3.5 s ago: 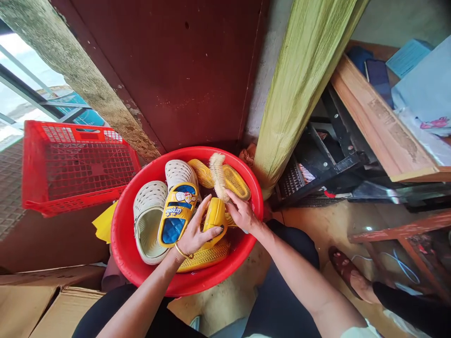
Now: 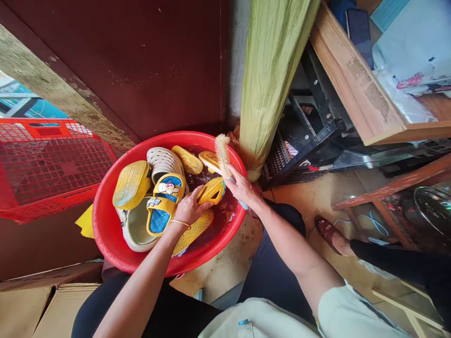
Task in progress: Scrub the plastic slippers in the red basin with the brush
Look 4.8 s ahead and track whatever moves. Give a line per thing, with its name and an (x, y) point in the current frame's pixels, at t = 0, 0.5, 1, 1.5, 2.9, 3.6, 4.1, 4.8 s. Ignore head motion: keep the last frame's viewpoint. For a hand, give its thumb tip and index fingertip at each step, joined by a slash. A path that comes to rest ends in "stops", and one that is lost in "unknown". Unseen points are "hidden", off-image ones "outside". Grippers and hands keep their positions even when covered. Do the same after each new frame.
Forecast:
scrub brush with blue handle: (212, 180) (198, 186) (216, 171) (205, 174) (193, 210) (211, 210) (232, 170) (230, 170)
yellow slipper with green insole: (211, 192) (198, 189) (193, 196) (192, 198) hidden (165, 176) (210, 186) (209, 181)
left hand: (212, 201)/(204, 187) (205, 199)/(200, 193) (189, 196)/(193, 192) (194, 210)/(192, 195) unknown

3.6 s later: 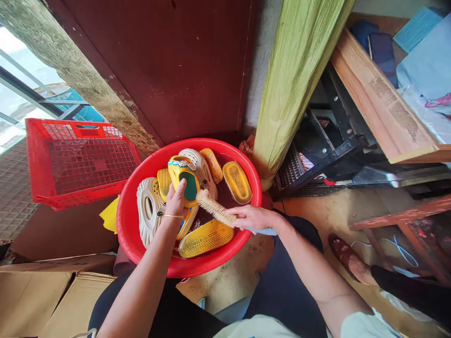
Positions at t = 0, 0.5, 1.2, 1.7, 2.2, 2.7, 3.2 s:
scrub brush with blue handle: (224, 215) (246, 178) (245, 178) (231, 182) (246, 175) (248, 170) (246, 174)
yellow slipper with green insole: (185, 179) (225, 192) (223, 187) (194, 177) (166, 191) stops
yellow slipper with blue insole: (237, 182) (237, 182) (237, 182) (237, 182) (237, 182) (243, 179) (253, 197)
left hand: (186, 180)/(184, 177) (224, 208)/(220, 192) (217, 204)/(215, 196) (193, 188)/(181, 176) (160, 189)/(147, 180) (244, 200)/(228, 184) (225, 207)/(224, 189)
right hand: (231, 224)/(221, 212) (243, 186)/(242, 174) (242, 186)/(242, 174) (236, 195)/(231, 180) (242, 187)/(244, 171) (248, 185)/(248, 168) (243, 186)/(243, 169)

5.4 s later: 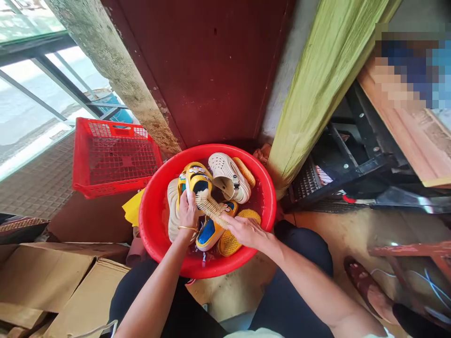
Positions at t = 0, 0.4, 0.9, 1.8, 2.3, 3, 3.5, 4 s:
scrub brush with blue handle: (216, 212) (223, 210) (229, 225) (243, 198) (246, 199) (249, 187) (230, 209) (231, 227)
yellow slipper with blue insole: (199, 186) (211, 186) (206, 190) (209, 193) stops
plain yellow clog: (235, 237) (235, 237) (235, 237) (235, 237) (239, 227) (225, 216) (203, 199) (205, 198)
left hand: (192, 192)/(195, 188) (205, 198)/(201, 187) (200, 196)/(195, 189) (242, 228)/(238, 213) (240, 235)/(242, 211) (229, 228)/(231, 206) (195, 191)/(207, 191) (199, 190)/(205, 190)
right hand: (229, 226)/(220, 213) (219, 206)/(213, 199) (236, 232)/(227, 226) (245, 203)/(242, 193) (246, 204)/(243, 195) (251, 195)/(244, 185) (234, 218)/(227, 205) (237, 236)/(225, 225)

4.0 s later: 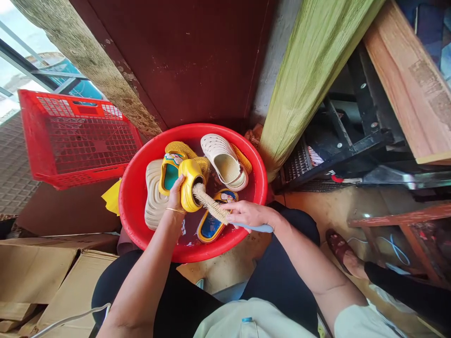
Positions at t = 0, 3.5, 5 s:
scrub brush with blue handle: (220, 212) hidden (242, 170)
left hand: (184, 176)/(191, 175) (190, 185)/(185, 170) unknown

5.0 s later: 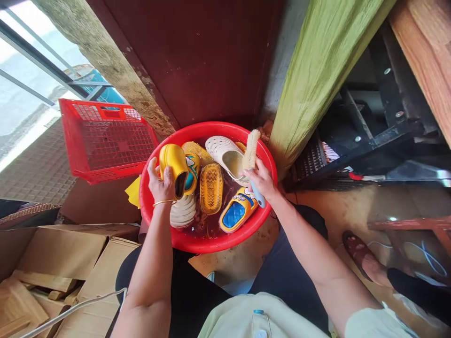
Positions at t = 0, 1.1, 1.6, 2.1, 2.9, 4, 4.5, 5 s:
scrub brush with blue handle: (251, 166) (253, 167) (250, 174) (244, 174) (215, 171) (227, 186) (219, 172) (217, 183)
yellow slipper with blue insole: (211, 188) (211, 188) (215, 198) (159, 212) (161, 196) hidden (162, 205) (162, 203)
plain yellow clog: hidden (209, 166) (186, 172) stops
right hand: (242, 170)/(246, 156) (245, 171)/(246, 158) (243, 181)/(243, 167) (237, 182)/(242, 166) (225, 187)/(218, 174) (230, 195)/(224, 184) (224, 190)/(218, 177) (229, 194)/(221, 181)

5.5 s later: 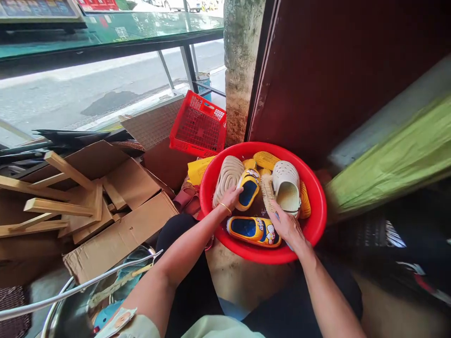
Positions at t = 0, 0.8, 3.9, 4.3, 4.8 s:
scrub brush with blue handle: (269, 197) (266, 212) (279, 191) (297, 190) (277, 195)
yellow slipper with blue insole: (247, 190) (257, 188) (237, 162) (231, 176) (231, 178)
left hand: (246, 189)/(244, 189) (254, 189)/(254, 185) (244, 172)/(228, 163) (247, 183)/(238, 169) (267, 198)/(261, 196)
right hand: (271, 213)/(268, 200) (261, 213)/(258, 204) (277, 207)/(282, 192) (289, 204)/(296, 191) (274, 209)/(277, 195)

